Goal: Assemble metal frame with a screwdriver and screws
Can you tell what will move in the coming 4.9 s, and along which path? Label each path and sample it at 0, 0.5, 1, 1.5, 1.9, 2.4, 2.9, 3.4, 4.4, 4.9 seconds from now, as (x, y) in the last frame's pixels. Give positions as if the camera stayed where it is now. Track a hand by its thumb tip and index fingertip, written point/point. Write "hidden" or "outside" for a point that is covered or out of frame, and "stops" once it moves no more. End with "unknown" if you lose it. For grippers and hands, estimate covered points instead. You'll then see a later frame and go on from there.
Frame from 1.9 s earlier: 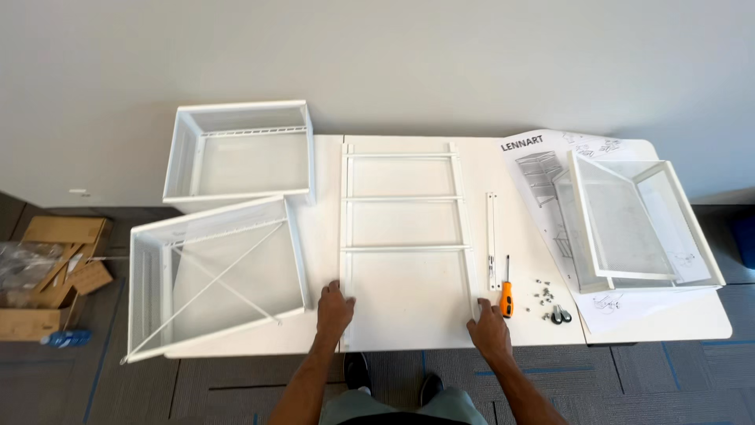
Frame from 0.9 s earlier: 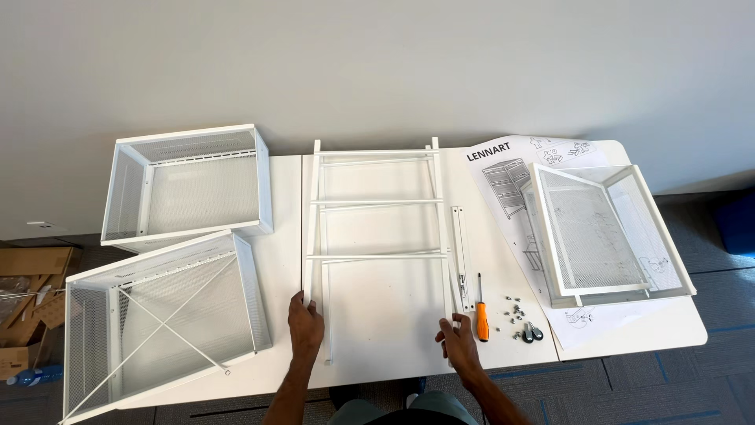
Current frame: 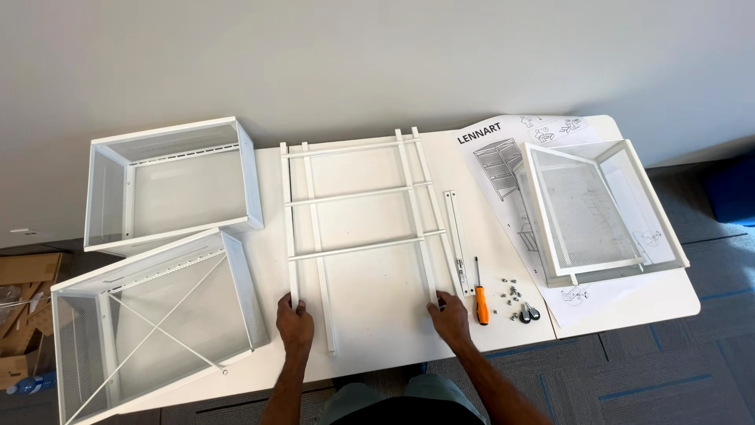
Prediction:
white ladder-shaped side frame: (357, 227) (350, 218) (352, 227) (345, 233) stops
short white metal crossbar: (454, 241) (454, 241) (454, 241) (454, 241) (454, 241) (454, 241) (456, 237) (451, 276) (471, 320) (488, 338)
left hand: (298, 301)/(290, 293) (298, 290)/(289, 286) (296, 301)/(285, 294) (288, 304)/(279, 295) (328, 318)/(324, 301) (402, 306)/(391, 303) (386, 322)/(378, 316) (431, 306)/(422, 291) (471, 324)/(465, 322) (477, 338)/(473, 334)
right hand: (428, 302)/(438, 293) (446, 289)/(444, 278) (480, 282)/(479, 271) (469, 283)/(467, 279) (456, 322)/(459, 323) (457, 269)/(470, 257) (463, 267)/(473, 261) (452, 311)/(458, 300) (477, 349)/(464, 324) (478, 350)/(466, 324)

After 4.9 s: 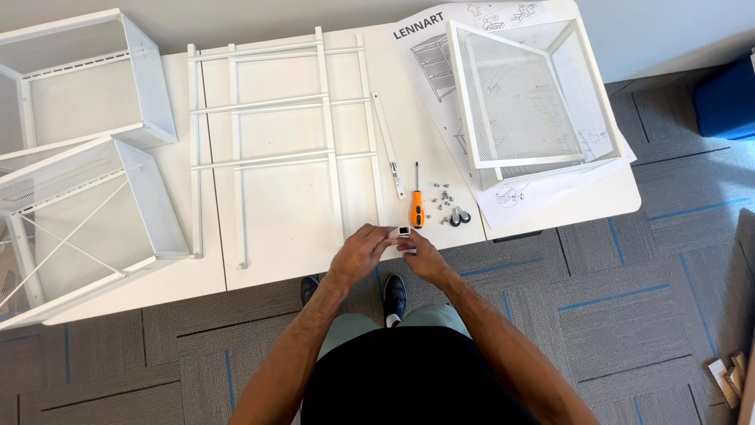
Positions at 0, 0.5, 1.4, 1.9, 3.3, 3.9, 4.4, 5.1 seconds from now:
short white metal crossbar: (398, 235) (396, 226) (398, 228) (398, 228) (398, 228) (398, 228) (398, 228) (395, 210)
orange-handled screwdriver: (416, 201) (416, 201) (442, 245) (474, 286) outside (442, 410) (434, 365) (396, 295)
small silver screw: hidden hidden (433, 229) (425, 229) outside (419, 369) (418, 320) (388, 257)
left hand: (392, 238)/(389, 235) (398, 235)/(395, 225) (410, 261)/(401, 265) (427, 244)/(428, 240) (393, 416)/(403, 406) (429, 384)/(434, 370) (387, 269)/(364, 243) (393, 229)/(391, 209)
right hand: (405, 256)/(396, 232) (428, 223)/(429, 218) (431, 261)/(441, 248) (466, 302)/(470, 291) outside (450, 418)/(439, 391) (435, 372)/(430, 353) (395, 308)/(393, 292)

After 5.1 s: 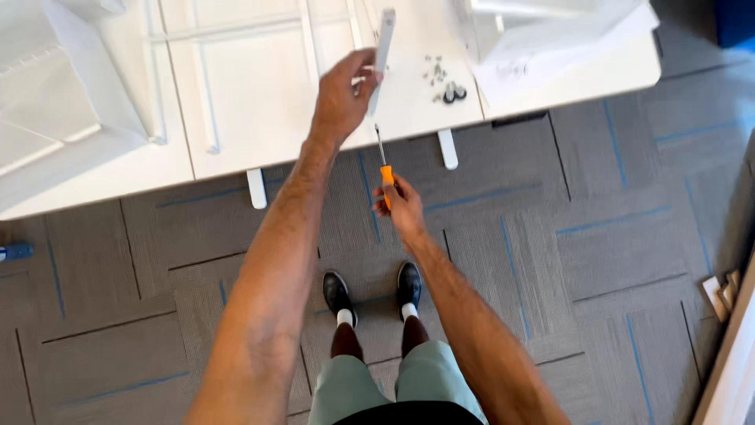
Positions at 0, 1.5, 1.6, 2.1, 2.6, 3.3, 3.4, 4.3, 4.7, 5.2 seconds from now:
short white metal crossbar: (382, 57) (375, 68) (375, 67) (376, 67) (376, 69) (376, 74) (377, 75) (377, 86) stops
left hand: (380, 82)/(378, 57) (371, 98)/(375, 88) (373, 95)/(374, 84) (371, 97)/(376, 87) (373, 96)/(375, 87) (375, 99)/(374, 89) (377, 102)/(376, 93) stops
right hand: (387, 188)/(384, 177) (383, 175)/(378, 165) (383, 176)/(377, 166) (383, 175)/(378, 164) (382, 173)/(378, 162) (379, 171)/(382, 166) (382, 173)/(385, 169) (383, 172)/(381, 168) (377, 175)/(391, 176) (376, 174)/(384, 176)

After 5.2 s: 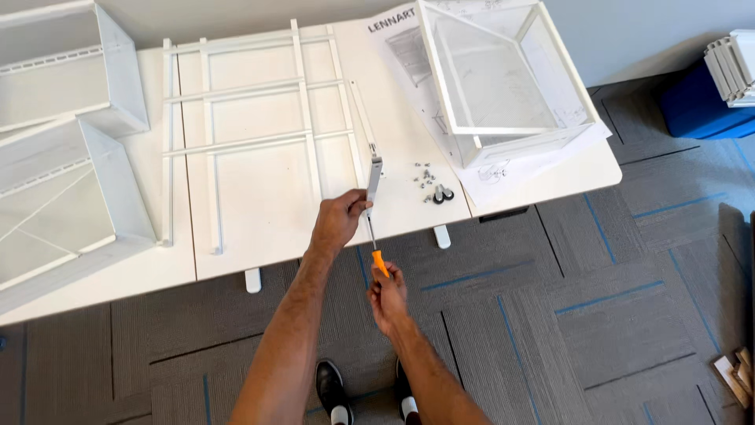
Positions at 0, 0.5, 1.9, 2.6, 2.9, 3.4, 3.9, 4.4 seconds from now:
right hand: (372, 265)/(379, 265) (375, 262)/(380, 261) (375, 262)/(381, 266) (387, 258)/(369, 268) (378, 257)/(376, 266) (380, 256)/(376, 264) (387, 255)/(372, 270) (385, 252)/(372, 268)

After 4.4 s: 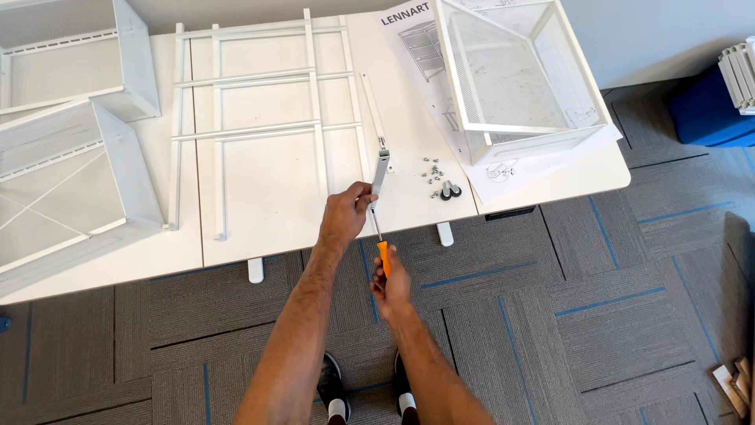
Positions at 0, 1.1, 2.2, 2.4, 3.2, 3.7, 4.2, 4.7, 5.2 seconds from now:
orange-handled screwdriver: (383, 249) (382, 248) (381, 248) (382, 249) (427, 282) (471, 249) (464, 239) (413, 272) (389, 284)
small silver screw: hidden hidden hidden hidden hidden (434, 201) (425, 212) (386, 234) (362, 247)
left hand: (374, 196)/(373, 192) (375, 197)/(373, 193) (375, 193)/(373, 193) (376, 193)/(373, 192) (370, 241)/(375, 242) (442, 210)/(432, 199) (428, 214)/(428, 210) (382, 235)/(387, 233) (360, 241)/(367, 241)
right hand: (392, 248)/(378, 263) (391, 246)/(370, 256) (388, 242)/(374, 247) (390, 241)/(371, 249) (425, 287)/(423, 277) (471, 256)/(472, 249) (464, 246)/(461, 238) (416, 278)/(414, 266) (391, 291)/(384, 280)

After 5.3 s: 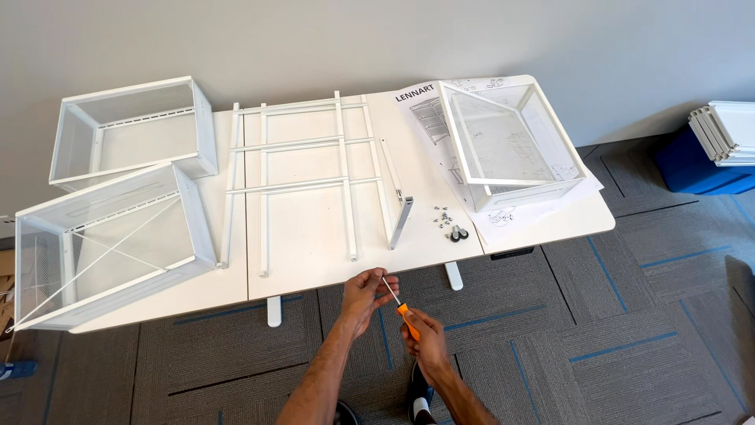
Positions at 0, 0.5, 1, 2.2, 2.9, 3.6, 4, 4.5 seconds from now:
orange-handled screwdriver: (403, 312) (437, 305) (453, 293) (432, 287) (411, 306) (443, 243) (430, 235) (427, 234)
small silver screw: (382, 277) (426, 260) (438, 250) (425, 243) (409, 261) (433, 208) (427, 199) (418, 198)
left hand: (381, 273)/(389, 274) (429, 277)/(433, 274) (408, 298)/(409, 293) (268, 265)/(270, 258) (255, 252)/(250, 233) (250, 258)/(242, 239) (246, 256)/(238, 237) (234, 261)/(225, 250)
right hand: (406, 315)/(397, 317) (442, 306)/(429, 303) (457, 294)/(441, 292) (435, 285)/(422, 284) (413, 303)/(402, 300) (437, 243)/(443, 245) (420, 233)/(431, 235) (429, 238)/(446, 237)

